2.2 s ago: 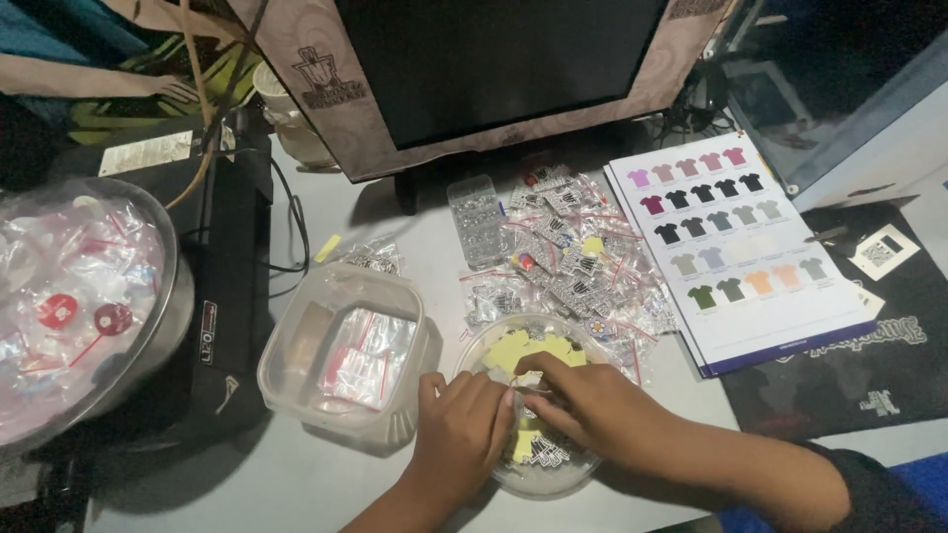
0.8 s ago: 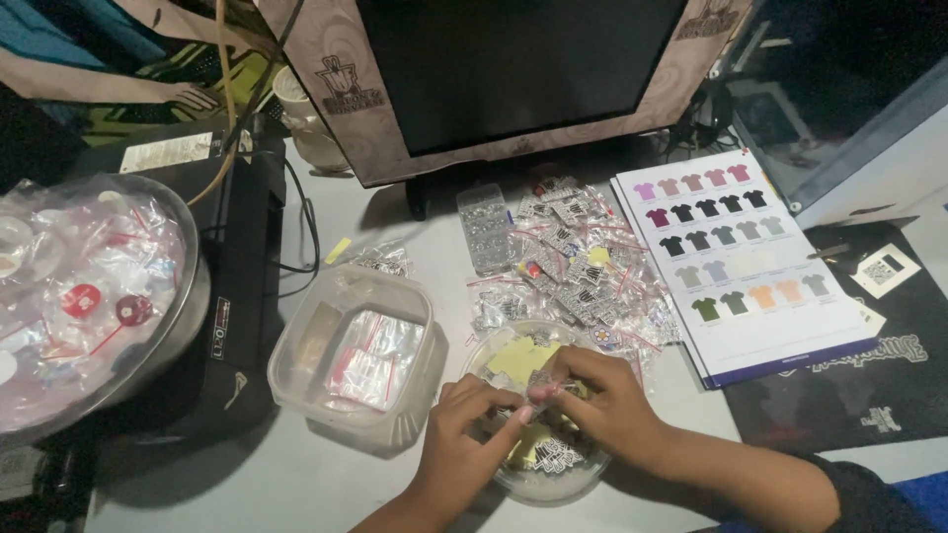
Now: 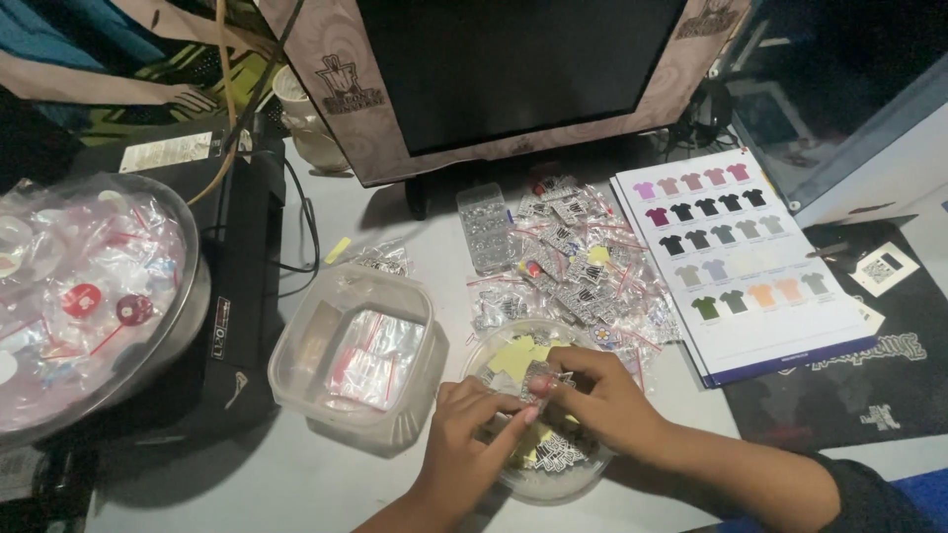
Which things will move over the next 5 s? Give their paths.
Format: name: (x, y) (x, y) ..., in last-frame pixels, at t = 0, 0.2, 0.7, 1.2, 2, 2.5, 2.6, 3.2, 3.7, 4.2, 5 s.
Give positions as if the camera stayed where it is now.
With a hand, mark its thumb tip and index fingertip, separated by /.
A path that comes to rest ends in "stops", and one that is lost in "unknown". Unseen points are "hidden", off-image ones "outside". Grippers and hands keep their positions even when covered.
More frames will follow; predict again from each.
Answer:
small clear zip bag: (521, 389) (521, 390) (521, 389) (520, 392) (521, 392) (524, 402) (527, 403) (525, 408) (528, 411) (531, 407) (522, 401)
black-and-white logo sticker: (539, 379) (534, 384) (530, 381) (530, 386) (521, 389) (520, 403) (522, 405) (517, 413) (519, 416) (524, 410) (511, 402)
left hand: (534, 415)/(526, 413) (535, 418)/(524, 416) (528, 412)/(518, 406) (528, 410)/(524, 403) (515, 401)/(502, 399) (508, 391)/(510, 391) (509, 392)/(511, 391) (509, 394)/(510, 390) (519, 399)/(520, 391) (518, 398)/(519, 394) (519, 400)/(519, 383)
right hand: (531, 381)/(555, 401) (527, 383)/(559, 400) (535, 390)/(541, 392) (537, 387)/(529, 394) (543, 377)/(540, 382) (539, 383)/(538, 382) (543, 381)/(537, 384) (540, 394)/(528, 395) (535, 409)/(528, 401) (531, 415)/(524, 406) (548, 396)/(543, 397)

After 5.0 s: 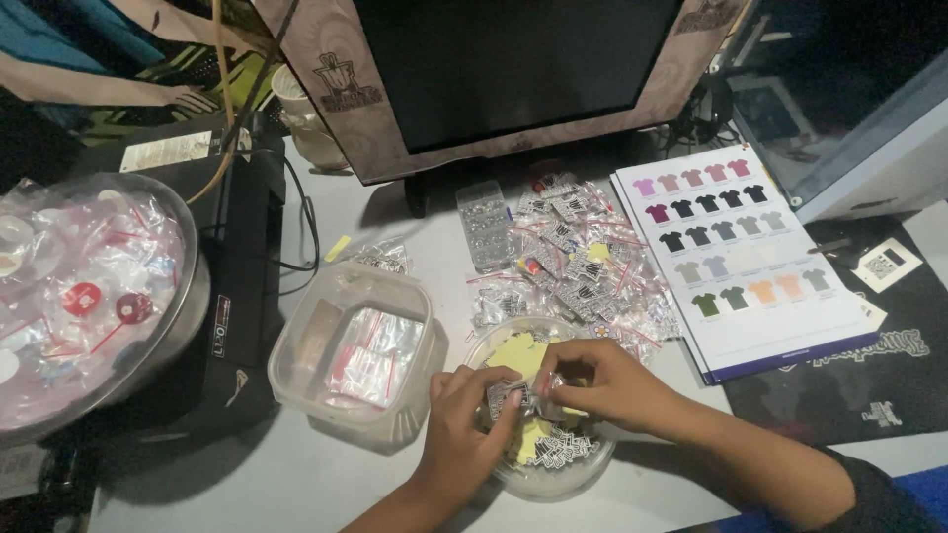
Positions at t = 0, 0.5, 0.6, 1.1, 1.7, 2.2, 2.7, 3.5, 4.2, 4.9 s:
small clear zip bag: (520, 398) (516, 393) (518, 396) (516, 395) (502, 384) (499, 383) (506, 389) (512, 396) (516, 399) (527, 406)
black-and-white logo sticker: hidden hidden hidden hidden hidden (536, 390) (567, 346) (546, 382) (532, 397) hidden
left hand: (517, 397)/(517, 380) (519, 398)/(504, 355) (543, 414)/(514, 353) (538, 415)/(512, 367) (519, 396)/(499, 353) (520, 396)/(500, 355) (532, 407)/(511, 363) (541, 406)/(525, 371) (541, 421)/(512, 411) (528, 414)/(516, 424)
right hand: (547, 393)/(541, 394) (540, 380)/(537, 370) (538, 385)/(535, 359) (542, 382)/(537, 376) (535, 436)/(545, 405) (539, 408)/(526, 376) (554, 359)/(549, 328) (531, 399)/(526, 390) (537, 401)/(546, 397) (545, 419)/(551, 408)

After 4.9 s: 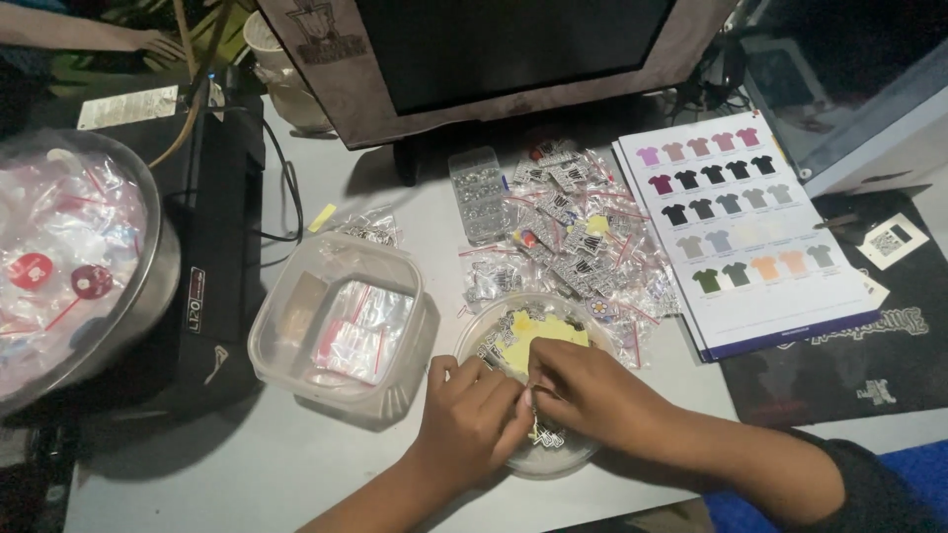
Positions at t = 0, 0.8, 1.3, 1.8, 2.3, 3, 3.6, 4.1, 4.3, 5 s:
left hand: (523, 395)/(510, 405) (527, 391)/(514, 400) (516, 386)/(512, 388) (530, 386)/(514, 402) (504, 372)/(489, 333) (512, 379)/(503, 359) (518, 386)/(508, 348) (511, 377)/(504, 345) (513, 379)/(510, 358) (513, 380)/(511, 354)
right hand: (539, 398)/(546, 387) (530, 403)/(536, 393) (527, 385)/(529, 383) (538, 385)/(549, 383) (536, 363)/(534, 358) (532, 359)/(542, 358) (534, 368)/(547, 366) (538, 366)/(542, 371) (535, 371)/(546, 374) (534, 368)/(530, 376)

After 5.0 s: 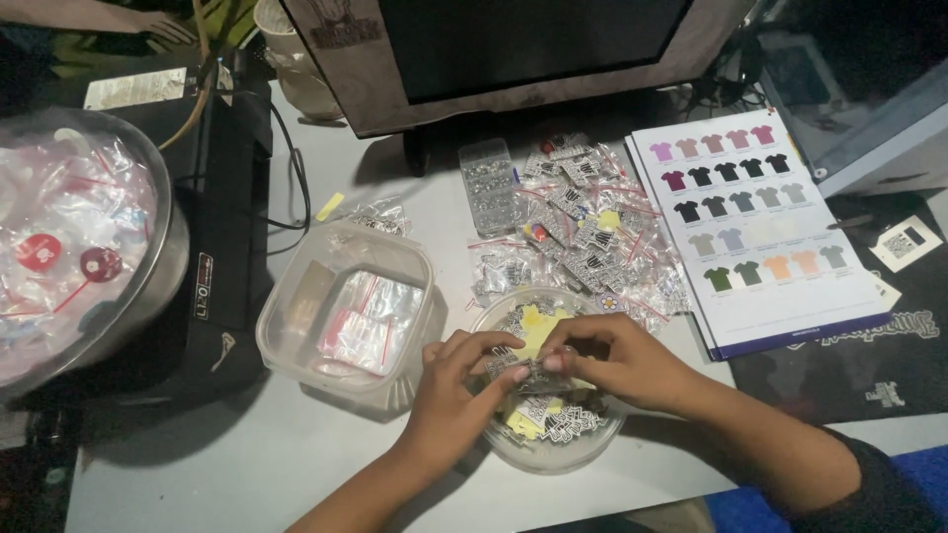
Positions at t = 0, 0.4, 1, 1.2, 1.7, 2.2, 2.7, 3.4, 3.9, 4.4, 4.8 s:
small clear zip bag: (529, 373) (528, 372) (527, 369) (519, 362) (525, 376) (510, 360) (514, 357) (524, 370) (525, 370) (529, 376) (535, 380)
black-and-white logo sticker: (526, 375) (524, 372) (516, 367) (505, 361) hidden hidden hidden hidden hidden hidden hidden
black-and-white logo sticker: hidden hidden hidden hidden hidden hidden (556, 347) (554, 366) (548, 359) (555, 357) (550, 367)
left hand: (522, 373)/(521, 348) (525, 377)/(524, 346) (521, 372)/(517, 351) (518, 369)/(513, 335) (547, 394)/(528, 347) (529, 377)/(510, 330) (531, 379)/(512, 331) (540, 392)/(533, 346) (551, 394)/(533, 344) (550, 396)/(539, 351) (554, 400)/(542, 350)
right hand: (545, 362)/(540, 370) (549, 361)/(550, 364) (554, 360)/(542, 352) (557, 345)/(548, 343) (543, 370)/(548, 351) (544, 390)/(536, 343) (553, 340)/(547, 337) (557, 349)/(566, 348) (547, 356)/(572, 363) (542, 375)/(534, 367) (536, 380)/(555, 379)

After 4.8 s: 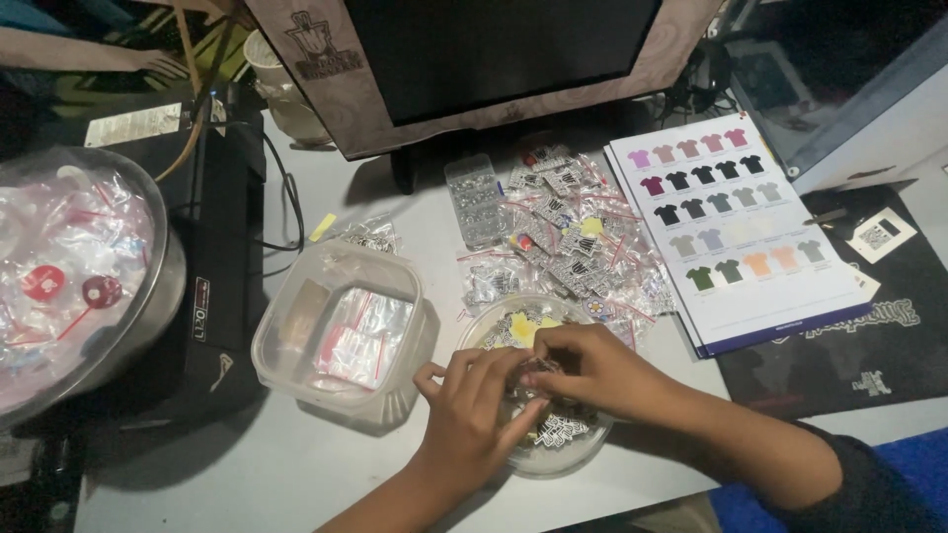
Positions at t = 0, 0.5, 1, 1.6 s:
black-and-white logo sticker: (536, 372) (522, 384) (516, 375) (522, 384)
left hand: (541, 404)/(526, 355) (535, 402)/(523, 357) (502, 373)/(499, 341) (510, 377)/(505, 350)
right hand: (523, 385)/(542, 383) (526, 383)/(537, 380) (538, 368)/(546, 368) (536, 385)/(554, 380)

